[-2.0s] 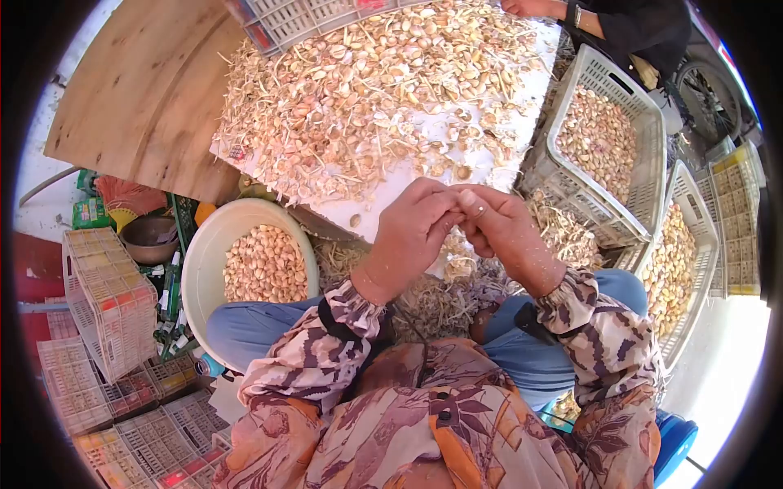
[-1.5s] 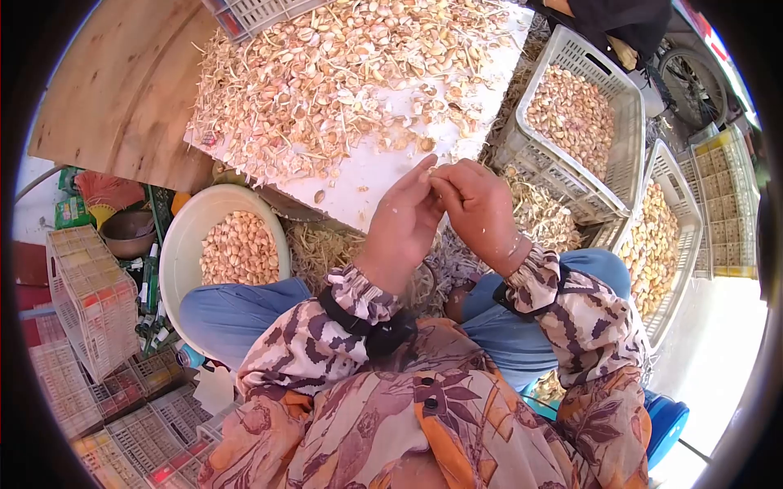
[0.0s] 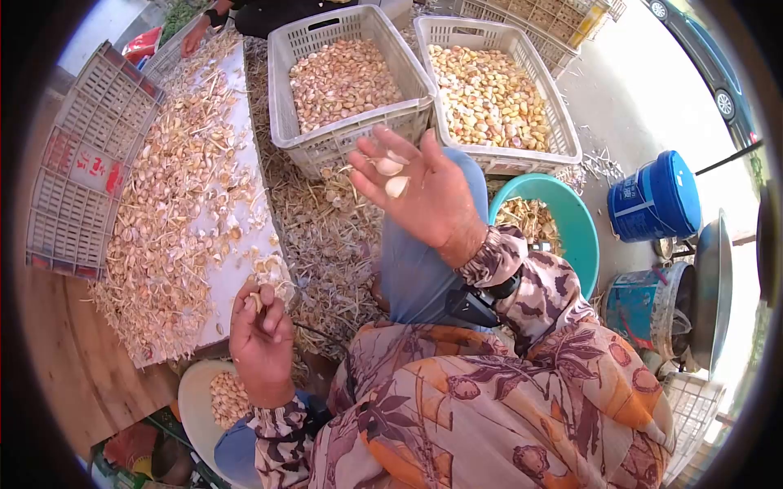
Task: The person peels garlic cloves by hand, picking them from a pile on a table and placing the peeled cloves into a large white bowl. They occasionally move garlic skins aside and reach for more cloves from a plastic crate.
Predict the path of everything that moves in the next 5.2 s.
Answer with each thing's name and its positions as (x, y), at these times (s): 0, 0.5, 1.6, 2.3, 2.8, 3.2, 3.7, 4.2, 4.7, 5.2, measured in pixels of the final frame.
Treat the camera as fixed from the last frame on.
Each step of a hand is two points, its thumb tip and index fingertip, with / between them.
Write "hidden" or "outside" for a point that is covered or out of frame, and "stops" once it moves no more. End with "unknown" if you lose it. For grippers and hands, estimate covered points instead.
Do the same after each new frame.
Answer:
handful of garlic cloves: (393, 175) (306, 238) (308, 334) hidden hidden hidden hidden hidden hidden hidden
left hand: (241, 301)/(251, 280) (248, 301)/(256, 275) (250, 346)/(240, 322) (208, 353)/(199, 343) (244, 306)/(245, 307) (261, 299)/(251, 285) (286, 289)/(266, 267) (228, 250)/(225, 237) (221, 217)/(223, 208) (222, 166)/(223, 165)
right hand: (429, 132)/(376, 134) (334, 178)/(271, 192) (282, 295)/(276, 317) (340, 92)/(340, 84) (254, 252)/(252, 246) (285, 258)/(280, 274) (338, 123)/(331, 89) (243, 190)/(241, 186) (235, 187)/(234, 185) (238, 128)/(239, 132)

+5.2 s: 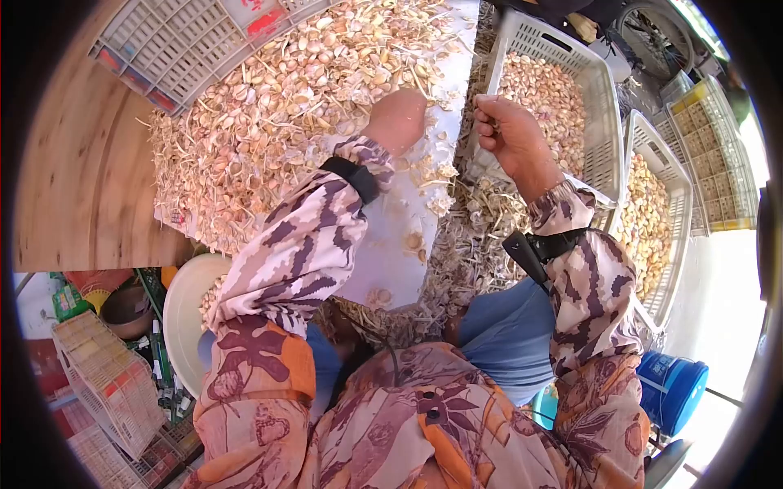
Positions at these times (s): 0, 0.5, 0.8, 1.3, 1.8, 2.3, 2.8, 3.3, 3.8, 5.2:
handful of garlic cloves: hidden hidden hidden hidden (461, 86) (439, 107) (469, 110) (444, 139) (475, 122) (472, 130)
left hand: (418, 111)/(417, 110) (374, 69)/(375, 65) (388, 104)/(388, 100) (374, 124)/(367, 120) (387, 93)/(386, 89) (367, 103)/(371, 97) (536, 445)/(524, 445) (400, 92)/(391, 91) (386, 96)/(384, 93) (398, 105)/(394, 106)
right hand: (481, 100)/(476, 103) (451, 92)/(436, 87) (476, 114)/(467, 110) (436, 90)/(432, 86) (455, 58)/(445, 72) (433, 80)/(423, 87) (463, 84)/(445, 93) (439, 113)/(426, 117) (470, 95)/(463, 97) (467, 100)/(462, 108)

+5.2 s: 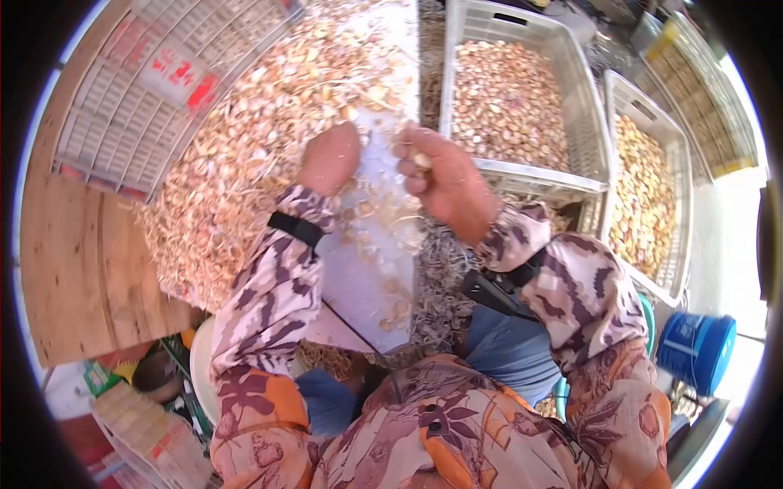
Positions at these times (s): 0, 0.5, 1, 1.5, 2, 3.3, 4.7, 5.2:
handful of garlic cloves: (420, 161) (428, 219) hidden hidden hidden hidden hidden hidden
left hand: (350, 143)/(347, 144) (392, 212)/(389, 208) (318, 373)/(327, 353) (249, 384)/(255, 368) (218, 345)/(200, 329) (314, 218)/(311, 212) (235, 408)/(231, 387) (353, 315)/(333, 288)
right hand: (407, 130)/(404, 140) (433, 177)/(416, 191) unknown

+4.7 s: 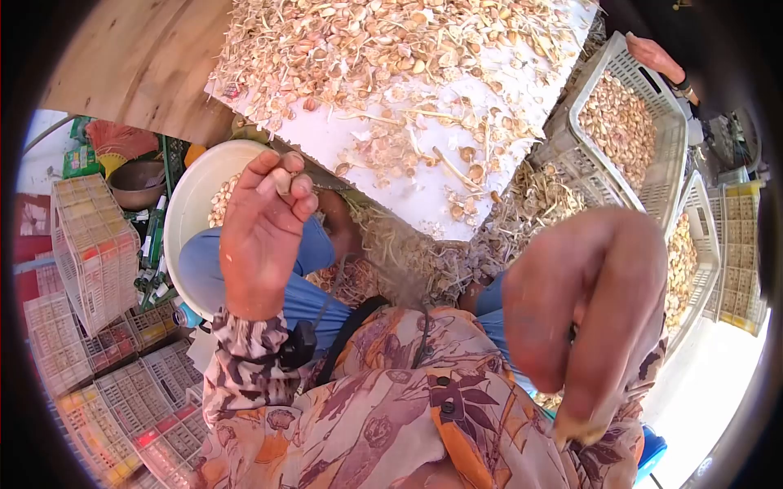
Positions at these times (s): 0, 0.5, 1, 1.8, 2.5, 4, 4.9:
left hand: (257, 183)/(272, 156) (434, 186)/(432, 148) (408, 137)/(410, 111) (460, 136)/(449, 121) (427, 63)/(418, 58) (501, 67)/(510, 85) (733, 226)/(732, 198)

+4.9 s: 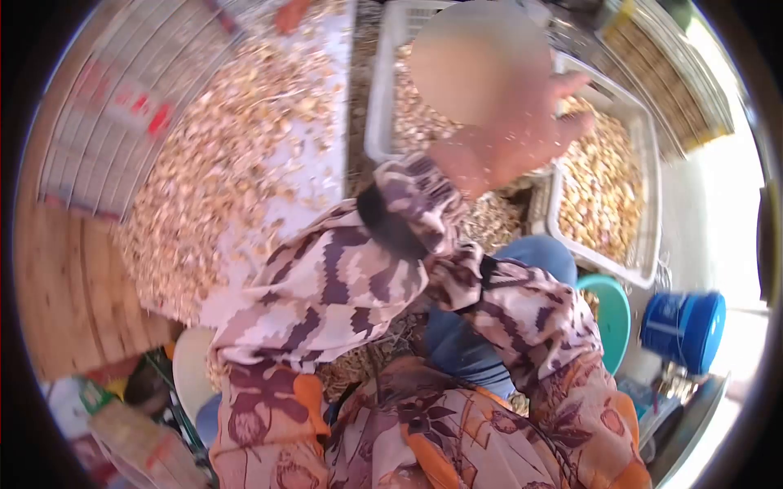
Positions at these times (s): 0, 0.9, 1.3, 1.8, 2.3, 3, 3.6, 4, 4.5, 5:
large pale garlic clove: hidden hidden hidden (194, 383) (195, 344) (199, 304) (212, 339) (196, 335) (180, 332) (203, 337)
left hand: (585, 123)/(569, 81) (234, 271)/(231, 247) (216, 241)/(232, 230) (196, 384)/(190, 359) outside (188, 309)/(196, 281) (202, 339)/(211, 320) (199, 330)/(204, 319) (170, 328)/(176, 316) (193, 331)/(202, 324)
right hand: (343, 265)/(339, 257) (298, 107)/(305, 98) (246, 179)/(253, 175) (255, 150)/(257, 141) (244, 161)/(251, 160) outside outside (150, 372)/(147, 364) (167, 242)/(167, 232) (145, 270)/(143, 259)

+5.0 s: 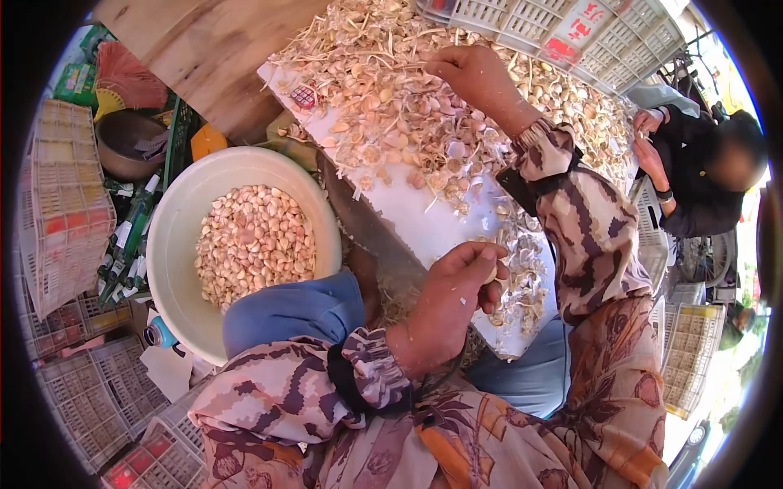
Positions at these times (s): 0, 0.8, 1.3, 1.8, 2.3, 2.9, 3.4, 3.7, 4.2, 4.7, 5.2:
large pale garlic clove: (488, 269) hidden hidden hidden (448, 198) (511, 249) (596, 362) (557, 423) hidden hidden hidden
left hand: (491, 254)/(504, 259) (485, 256)/(498, 262) (487, 263)/(498, 269) (466, 244)/(482, 246) (445, 195)/(457, 183) (513, 260)/(524, 230) (599, 371)/(608, 339) (540, 449)/(585, 350) (247, 149)/(250, 136) (318, 143)/(316, 132) outside
right hand: (423, 83)/(421, 70) (409, 116)/(408, 111) (375, 61)/(372, 83) (413, 112)/(426, 114) outside (620, 383)/(600, 383) (569, 313)/(555, 314) (598, 304)/(591, 299) (358, 177)/(341, 144) (396, 112)/(393, 107) (360, 128)/(361, 124)

